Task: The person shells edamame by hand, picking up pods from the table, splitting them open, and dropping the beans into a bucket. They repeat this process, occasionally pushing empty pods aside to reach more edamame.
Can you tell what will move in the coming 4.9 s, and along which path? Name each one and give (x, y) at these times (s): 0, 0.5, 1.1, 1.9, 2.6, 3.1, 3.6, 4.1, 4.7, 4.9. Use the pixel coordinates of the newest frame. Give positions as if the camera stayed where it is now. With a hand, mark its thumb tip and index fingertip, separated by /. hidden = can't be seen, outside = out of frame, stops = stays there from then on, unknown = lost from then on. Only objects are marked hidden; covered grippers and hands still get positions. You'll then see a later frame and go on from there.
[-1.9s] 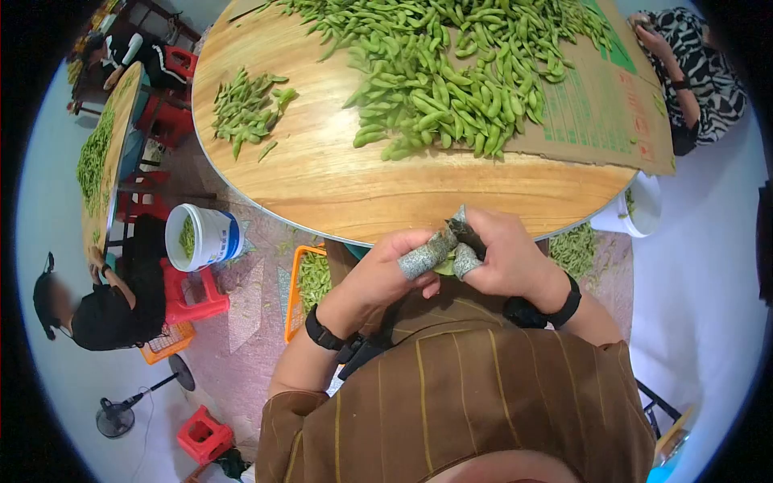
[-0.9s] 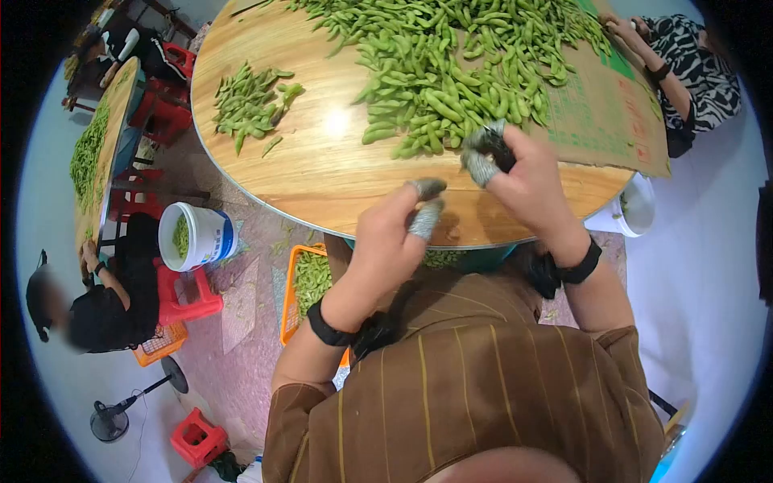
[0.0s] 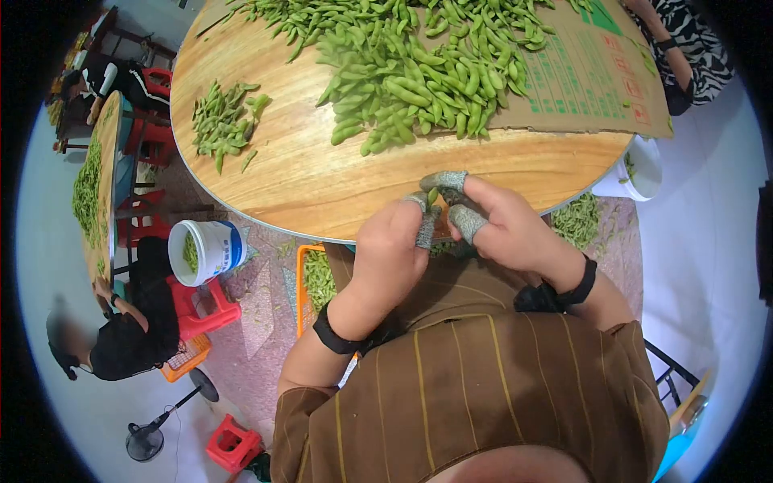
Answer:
green edamame pod: (432, 197) (436, 206) (449, 233) (432, 262) hidden hidden hidden hidden hidden hidden
green edamame pod: hidden hidden hidden hidden hidden hidden (434, 178) (440, 195) (446, 202) (441, 203)
left hand: (423, 217)/(423, 209) (430, 217)/(419, 212) (437, 257)/(451, 257) (427, 286)/(429, 292) (376, 228)/(372, 224) (357, 149)/(365, 130) (432, 207)/(441, 208) (439, 226)/(438, 211) (437, 225)/(431, 220) (426, 213)/(433, 222)
right hand: (457, 214)/(432, 186) (462, 225)/(435, 198) (461, 238)/(462, 213) (447, 264)/(447, 258) (432, 116)/(430, 98) (427, 113)/(427, 99) (475, 191)/(464, 152) (467, 217)/(440, 188) (468, 225)/(441, 206) (468, 224)/(442, 198)

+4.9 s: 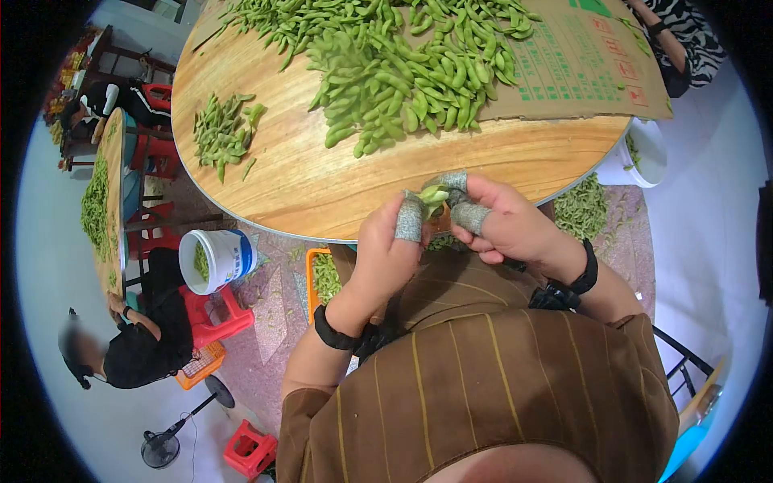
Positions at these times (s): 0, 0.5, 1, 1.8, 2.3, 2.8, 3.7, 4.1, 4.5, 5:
green edamame pod: (431, 197) (435, 210) (437, 227) (384, 274) hidden hidden hidden hidden hidden hidden
green edamame pod: hidden hidden hidden hidden (414, 115) (412, 187) (425, 205) (433, 209) (431, 208) (427, 220)
left hand: (417, 208)/(425, 217) (415, 241)/(422, 226) (415, 237)/(425, 237) (376, 287)/(367, 292) (371, 257)/(371, 246) (410, 208)/(416, 192) (424, 224)/(419, 210) (418, 223)/(429, 219) (415, 235)/(429, 227) (417, 233)/(411, 235)
right hand: (458, 216)/(431, 192) (438, 223)/(444, 193) (447, 223)/(445, 211) (432, 248)/(431, 234) (427, 125)/(433, 109) (456, 207)/(438, 191) (450, 225)/(424, 207) (458, 226)/(432, 201) (461, 213)/(460, 187) (446, 227)/(447, 213)

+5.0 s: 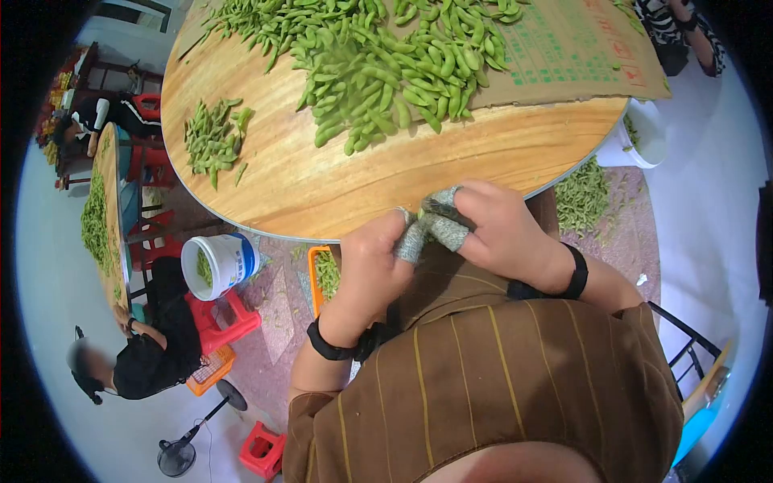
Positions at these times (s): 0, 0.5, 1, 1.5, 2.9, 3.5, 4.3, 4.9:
green edamame pod: (422, 216) (422, 225) (405, 235) hidden hidden hidden hidden hidden
green edamame pod: (430, 120) (430, 120) (430, 120) (425, 120) (426, 237) (418, 193) (429, 196) (435, 197)
left hand: (413, 229)/(406, 232) (405, 235)/(418, 231) (386, 247)/(387, 247) (353, 278)/(339, 274) (307, 316)/(313, 303) (417, 220)/(423, 213) (425, 218)/(433, 217) (426, 220)/(434, 212)
right hand: (441, 223)/(441, 208) (439, 226)/(438, 231) (452, 224)/(450, 210) (447, 140)/(450, 126) (449, 238)/(446, 225) (462, 217)/(444, 182) (460, 221)/(432, 207) (464, 200)/(453, 172)

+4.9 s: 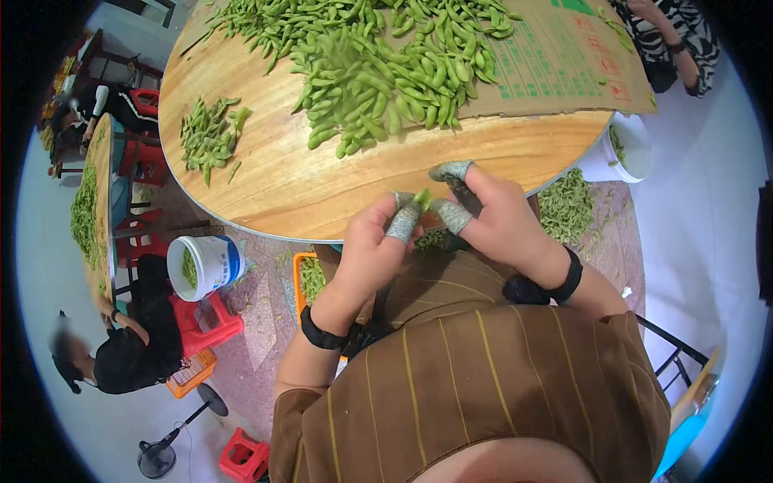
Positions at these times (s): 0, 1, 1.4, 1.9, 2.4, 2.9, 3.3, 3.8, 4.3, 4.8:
green edamame pod: (422, 199) (419, 231) (398, 236) (336, 270) hidden hidden hidden hidden hidden hidden
green edamame pod: (394, 120) (394, 120) (394, 120) (394, 120) (396, 134) (400, 199) (410, 204) (416, 210) (419, 201) (430, 254)
left hand: (412, 221)/(420, 214) (415, 258)/(418, 258) (396, 249)/(402, 239) (327, 280)/(325, 282) (341, 238)/(334, 228) (398, 222)/(407, 217) (406, 230)/(409, 221) (415, 243)/(413, 238) (409, 219)/(419, 219) (415, 269)/(422, 272)
right hand: (449, 202)/(439, 175) (429, 237)/(429, 237) (434, 258)/(421, 237) (421, 243)/(409, 231) (407, 146)/(413, 134) (430, 222)/(407, 197) (438, 218)/(411, 194) (451, 228)/(420, 212) (452, 226)/(431, 214) (438, 243)/(435, 223)

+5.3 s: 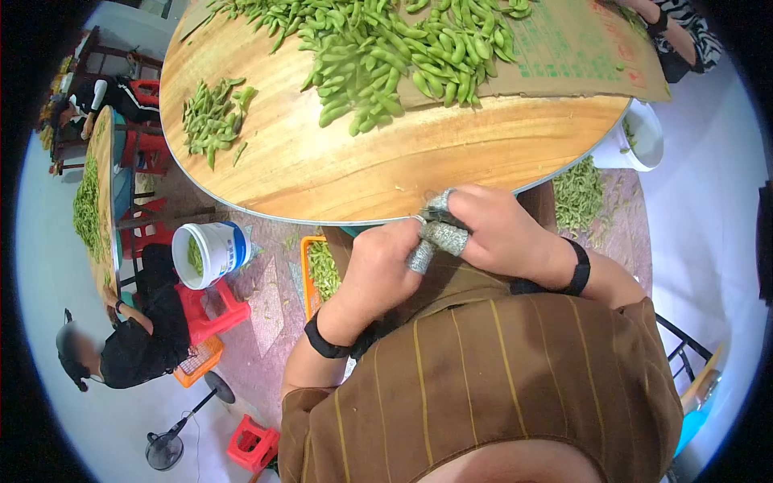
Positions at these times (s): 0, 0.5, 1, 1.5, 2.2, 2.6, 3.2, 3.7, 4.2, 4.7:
green edamame pod: (425, 226) (406, 250) hidden hidden hidden hidden hidden hidden hidden hidden
green edamame pod: hidden hidden (382, 113) (447, 201) (430, 188) (418, 200) (415, 190) (428, 253) hidden hidden
green edamame pod: hidden hidden hidden hidden (376, 126) (376, 126) (376, 126) (376, 126) (360, 132) (409, 164)
left hand: (420, 242)/(413, 241) (392, 265)/(400, 267) (347, 269)/(332, 266) (424, 222)/(432, 221) (419, 206)/(420, 192) (404, 207)/(426, 210) (396, 184)/(414, 193) (409, 229)/(420, 245) (326, 295)/(312, 291) (405, 187)/(428, 195)
right hand: (441, 231)/(443, 215) (431, 245)/(428, 230) (397, 114)/(399, 98) (452, 208)/(447, 191) (458, 201)/(431, 174) (449, 212)/(421, 189) (451, 218)/(428, 192) (431, 237)/(432, 230) (368, 143)/(373, 127) (421, 190)/(419, 165)

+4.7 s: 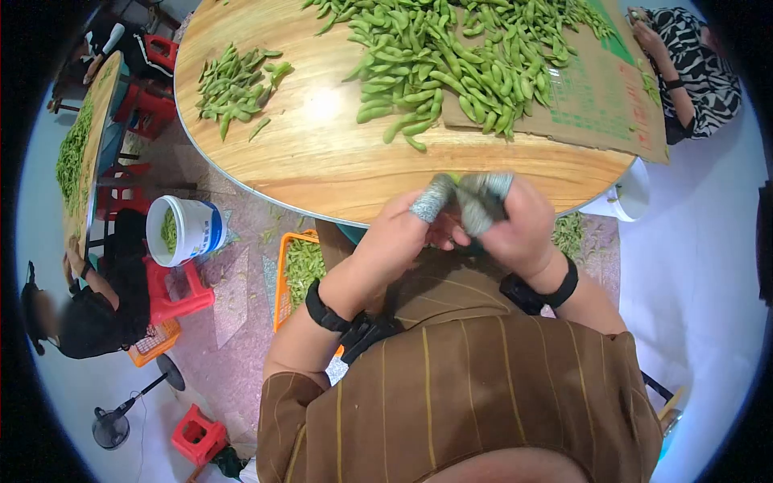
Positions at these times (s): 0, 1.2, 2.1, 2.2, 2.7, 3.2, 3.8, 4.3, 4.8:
green edamame pod: (454, 180) (462, 200) (461, 203) (459, 207) (425, 231) (401, 243) hidden hidden hidden
green edamame pod: (415, 144) (415, 144) (415, 144) (415, 144) (415, 144) (415, 144) (423, 170) (441, 215) (438, 198)
left hand: (445, 200)/(462, 212) (450, 220)/(460, 221) (440, 234)/(457, 226) (437, 240)/(455, 234) (405, 252)/(424, 236) (380, 262)/(397, 249) (355, 247)/(359, 228) (428, 220)/(438, 228) (430, 215)/(436, 202)
right hand: (464, 207)/(471, 183) (491, 221)/(464, 203) (476, 213)/(480, 184) (470, 223)/(476, 189) (472, 244)/(462, 224) (429, 241)/(422, 224) (433, 182)/(432, 166) (456, 232)/(453, 208) (469, 219)/(448, 184)

